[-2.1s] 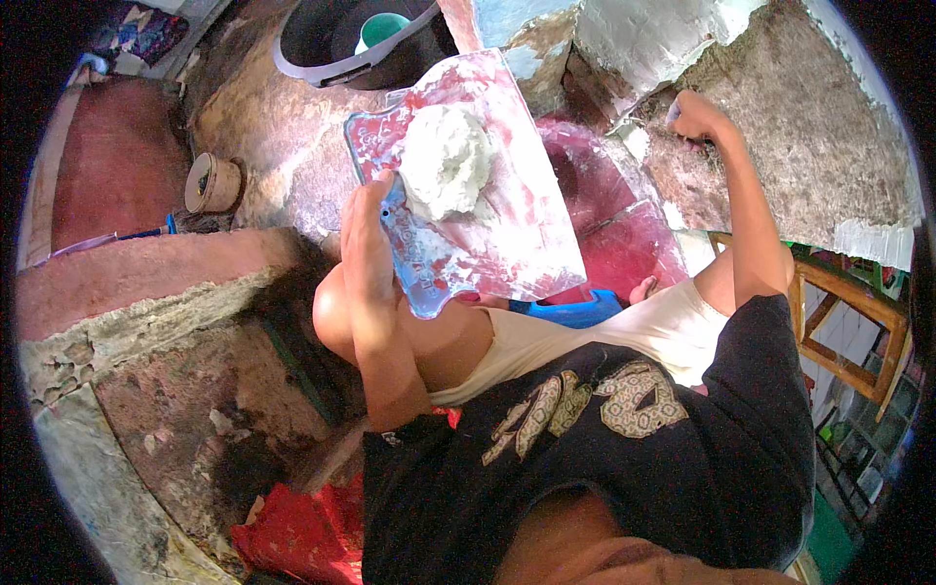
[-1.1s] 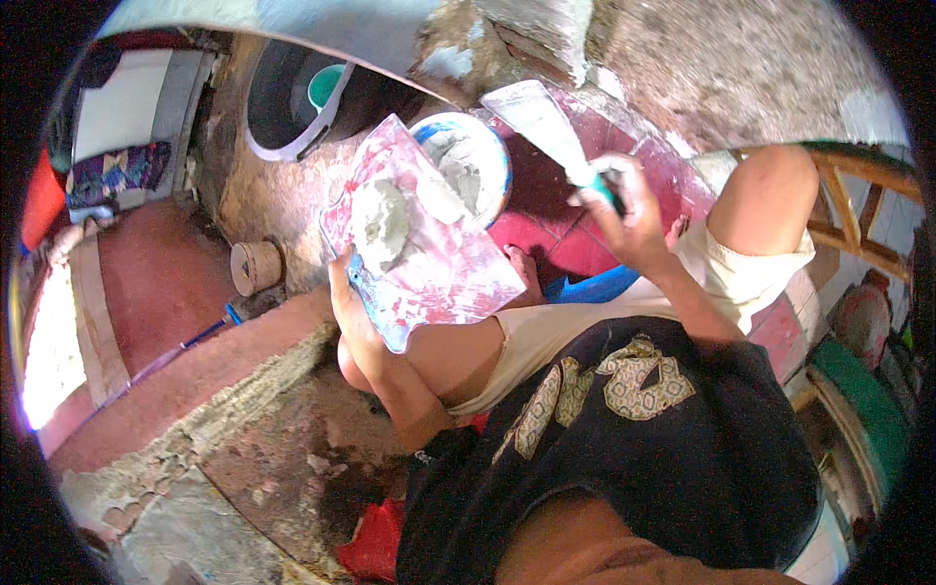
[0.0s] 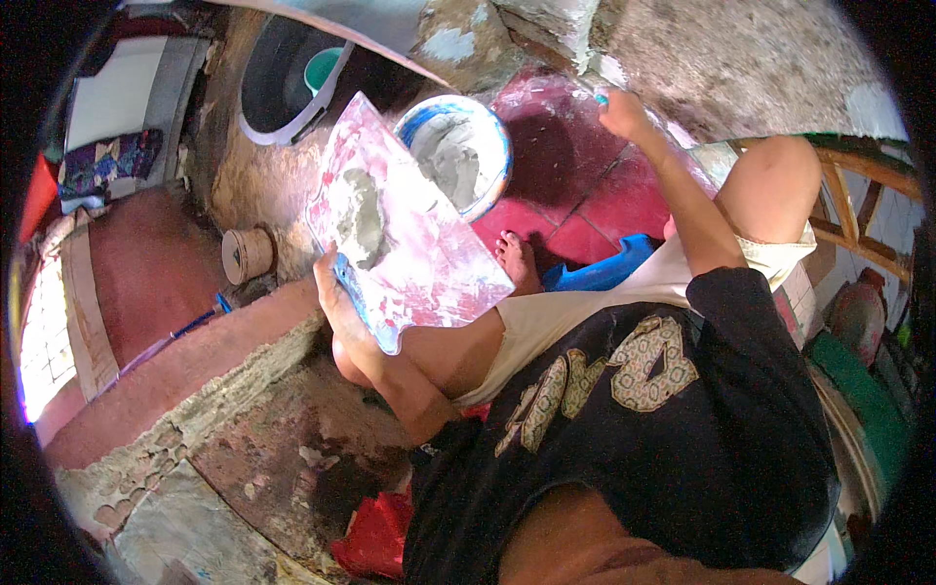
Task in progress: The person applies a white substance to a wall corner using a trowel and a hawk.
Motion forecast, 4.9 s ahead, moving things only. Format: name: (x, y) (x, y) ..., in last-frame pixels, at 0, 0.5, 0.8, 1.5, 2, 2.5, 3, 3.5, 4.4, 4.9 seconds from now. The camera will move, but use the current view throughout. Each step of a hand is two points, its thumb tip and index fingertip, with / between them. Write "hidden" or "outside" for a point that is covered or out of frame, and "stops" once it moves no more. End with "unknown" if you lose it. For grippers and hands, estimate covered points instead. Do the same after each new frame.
red and blue plastic hawk board: (398, 231) (418, 229) (421, 224) (412, 222) (416, 216) (419, 215) (421, 216) (414, 221) (435, 189) (444, 195)
putty knife with teal handle: (594, 92) (597, 69) (597, 75) (595, 93) (590, 80) (584, 75) (590, 60) (584, 79) (629, 80) (646, 146)
left hand: (328, 253)/(346, 226) (330, 250)/(350, 227) (331, 245)/(349, 222) (328, 248)/(351, 225) (332, 238)/(355, 216) (332, 243)/(353, 223) (332, 245)/(357, 220) (340, 247)/(356, 236) (353, 217)/(375, 203) (363, 209)/(387, 196)
right hand: (604, 108)/(605, 102) (611, 78)/(615, 75) (603, 84)/(603, 77) (613, 103)/(613, 96) (612, 83)/(612, 79) (607, 70)/(606, 69) (616, 56)/(613, 53) (608, 75)/(606, 73) (708, 118)/(676, 104) (711, 161)/(694, 151)

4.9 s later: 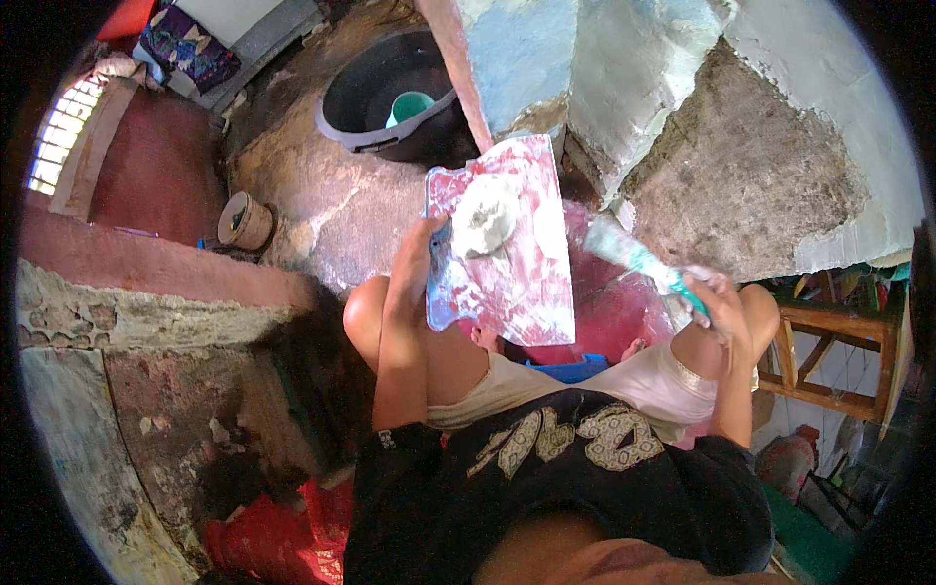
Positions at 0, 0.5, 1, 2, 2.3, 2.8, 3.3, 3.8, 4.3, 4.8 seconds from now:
red and blue plastic hawk board: (502, 241) (465, 213) (458, 204) (461, 254) (459, 259) (437, 253) (375, 244) (409, 223) (397, 225) (400, 223)
putty knife with teal handle: (646, 263) (626, 249) (575, 240) (557, 235) (541, 250) (594, 268) (539, 259) (546, 239) (540, 266) (534, 257)
left hand: (441, 219)/(457, 222) (408, 221)/(424, 213) (412, 233)/(425, 216) (390, 242)/(408, 240) (395, 238)/(416, 234) (370, 239)/(389, 228) (310, 260)/(325, 245) (343, 241)/(367, 223) (328, 246)/(348, 227) (331, 246)/(352, 226)
right hand: (688, 281)/(677, 275) (676, 286)/(665, 250) (609, 280)/(605, 248) (586, 266)/(582, 245) (594, 266)/(570, 250) (644, 287)/(624, 268) (565, 283)/(562, 261) (583, 271)/(577, 239) (578, 300)/(571, 264) (572, 292)/(567, 255)

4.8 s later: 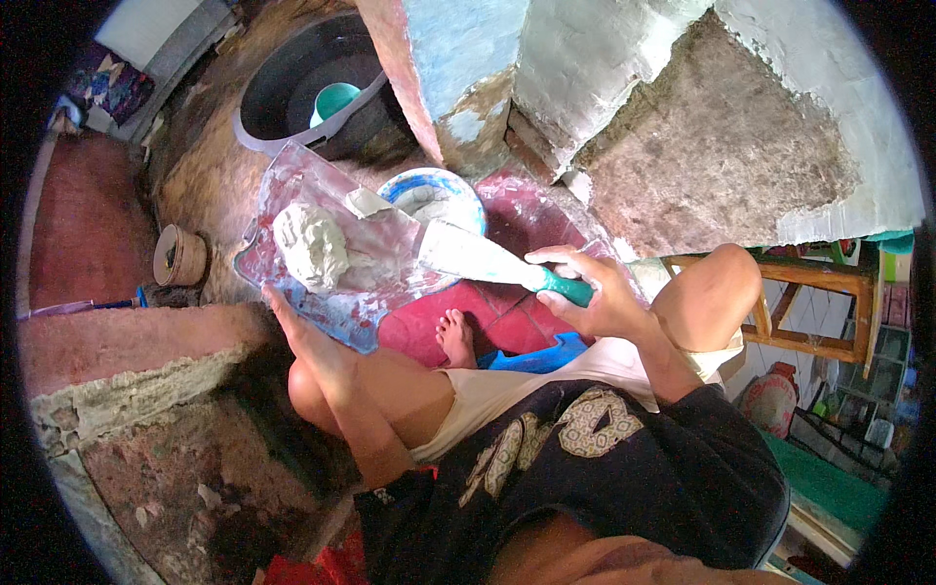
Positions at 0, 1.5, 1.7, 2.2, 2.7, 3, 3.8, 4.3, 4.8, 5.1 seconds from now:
red and blue plastic hawk board: (339, 246) (352, 257) (437, 300) (479, 340) (469, 328) (468, 349) (436, 321) (467, 321) (476, 314) (479, 321)
putty knife with teal handle: (500, 265) (444, 206) hidden hidden hidden hidden hidden hidden hidden hidden
flat rectangular scraper: hidden hidden hidden hidden hidden hidden (515, 219) (544, 154) (503, 194) (483, 218)
left hand: (267, 292)/(287, 258) (277, 284)/(301, 255) (359, 271)/(388, 264) (442, 283)/(455, 306) (414, 274)/(438, 292) (421, 297)/(440, 307) (362, 273)/(393, 271) (419, 233)/(436, 240) (442, 223)/(455, 227) (451, 232)/(463, 237)
right hand: (548, 298)/(539, 259) (433, 213)/(430, 202) (448, 219)/(440, 231) (482, 243)/(454, 248) (513, 173)/(463, 195) (476, 270)/(436, 266) (528, 219)/(510, 199) (560, 128)/(541, 98) (509, 175)/(496, 147) (486, 200)/(469, 177)

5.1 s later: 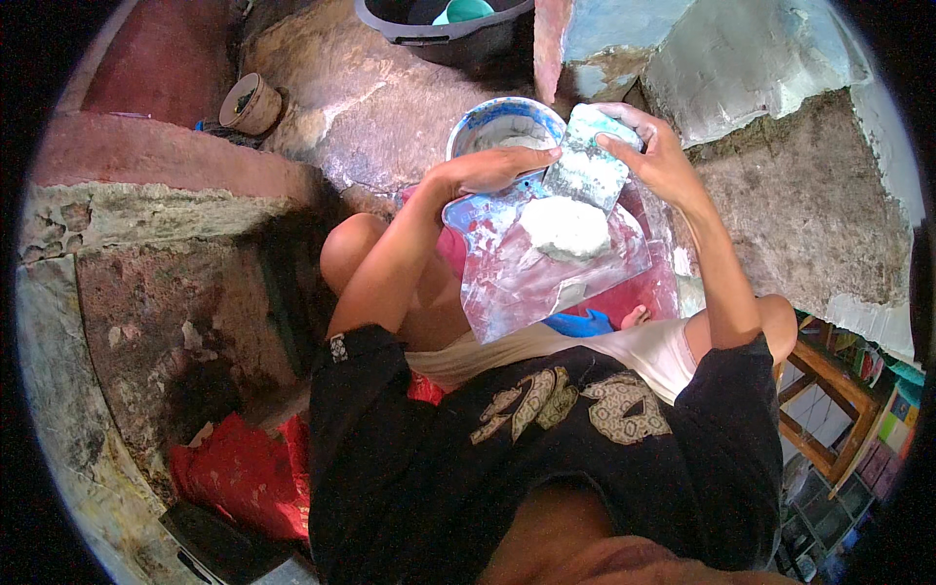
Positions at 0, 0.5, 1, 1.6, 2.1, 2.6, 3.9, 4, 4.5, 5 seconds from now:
red and blue plastic hawk board: (544, 252) (551, 252) (552, 249) (525, 235) (545, 190) (565, 187) (536, 180) (529, 173) (550, 212) (547, 228)
flat rectangular scraper: (592, 156) (591, 163) (579, 173) (562, 203) (597, 201) (626, 189) (644, 189) (652, 191) (663, 139) (606, 165)
left hand: (556, 157)/(559, 170) (542, 170)/(546, 176) (534, 166)/(543, 172) (506, 157)/(521, 162) (513, 126)/(530, 136) (509, 121)/(541, 130) (472, 124)/(489, 125) (468, 124)/(483, 130) (526, 150)/(538, 159) (531, 157)/(546, 171)
right hand: (603, 141)/(594, 116) (598, 147)/(588, 126) (584, 155)/(570, 130) (578, 207)/(554, 186) (644, 238)/(634, 228) (656, 219)/(641, 203) (674, 227)/(654, 205) (685, 220)/(667, 202) (681, 120)/(674, 88) (612, 148)/(605, 117)

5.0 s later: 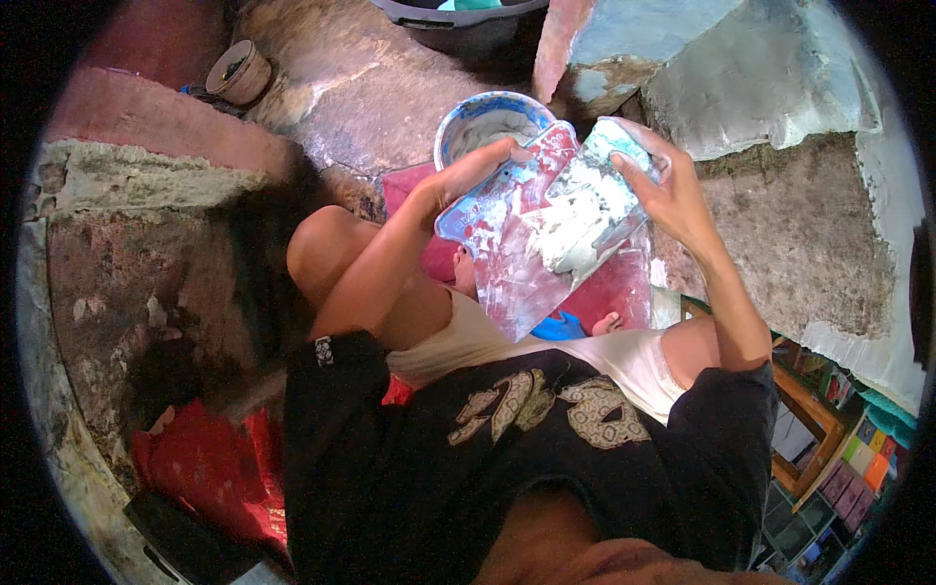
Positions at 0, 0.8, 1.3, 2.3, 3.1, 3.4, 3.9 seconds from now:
red and blue plastic hawk board: (537, 231) (549, 199) (554, 195) (505, 138) (572, 166) (558, 154) (498, 97)
flat rectangular scraper: (607, 175) (652, 201) (645, 191) (660, 181) (684, 165) (658, 151) (637, 216)
left hand: (530, 158)/(541, 173) (503, 129)/(529, 138) (500, 116)/(525, 118) (425, 88)/(452, 90) (508, 118)/(543, 106) (491, 112)/(523, 102) (412, 90)/(435, 73)
right hand: (616, 160)/(612, 128) (694, 212)/(689, 198) (668, 237)/(666, 228) (677, 220)/(686, 207) (696, 218)/(705, 207) (672, 200)/(662, 172) (643, 234)/(631, 216)

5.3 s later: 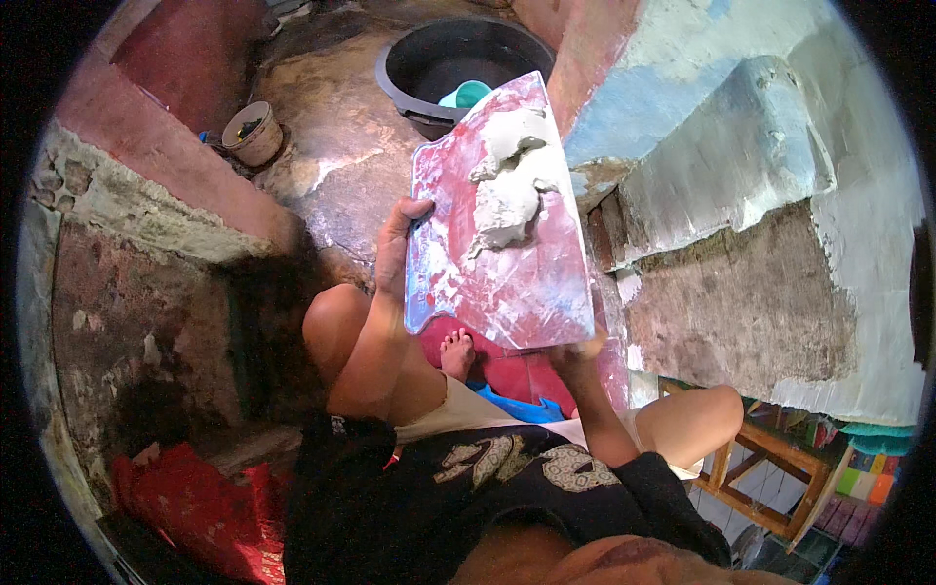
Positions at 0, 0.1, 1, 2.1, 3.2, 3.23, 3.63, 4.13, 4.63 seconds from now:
red and blue plastic hawk board: (500, 219) (489, 210) (521, 239) (496, 236) (489, 231) (489, 231) (491, 230) (474, 213) (476, 213)
flat rectangular scraper: (600, 296) (599, 295) (616, 253) (564, 252) (540, 278) (541, 278) (589, 269) (613, 259) (626, 255)
left hand: (423, 201)/(455, 179) (399, 201)/(436, 176) (480, 217)/(504, 229) (469, 220)/(495, 219) (466, 232)/(484, 236) (467, 232)/(484, 235) (455, 223)/(472, 221) (423, 208)/(442, 201) (425, 209)/(443, 204)
right hand: (557, 313)/(553, 290) (587, 295)/(591, 283) (645, 258)/(642, 222) (578, 236)/(575, 216) (559, 268)/(561, 253) (560, 268)/(561, 254) (611, 276)/(601, 267) (619, 272)/(615, 262) (635, 263)/(626, 248)

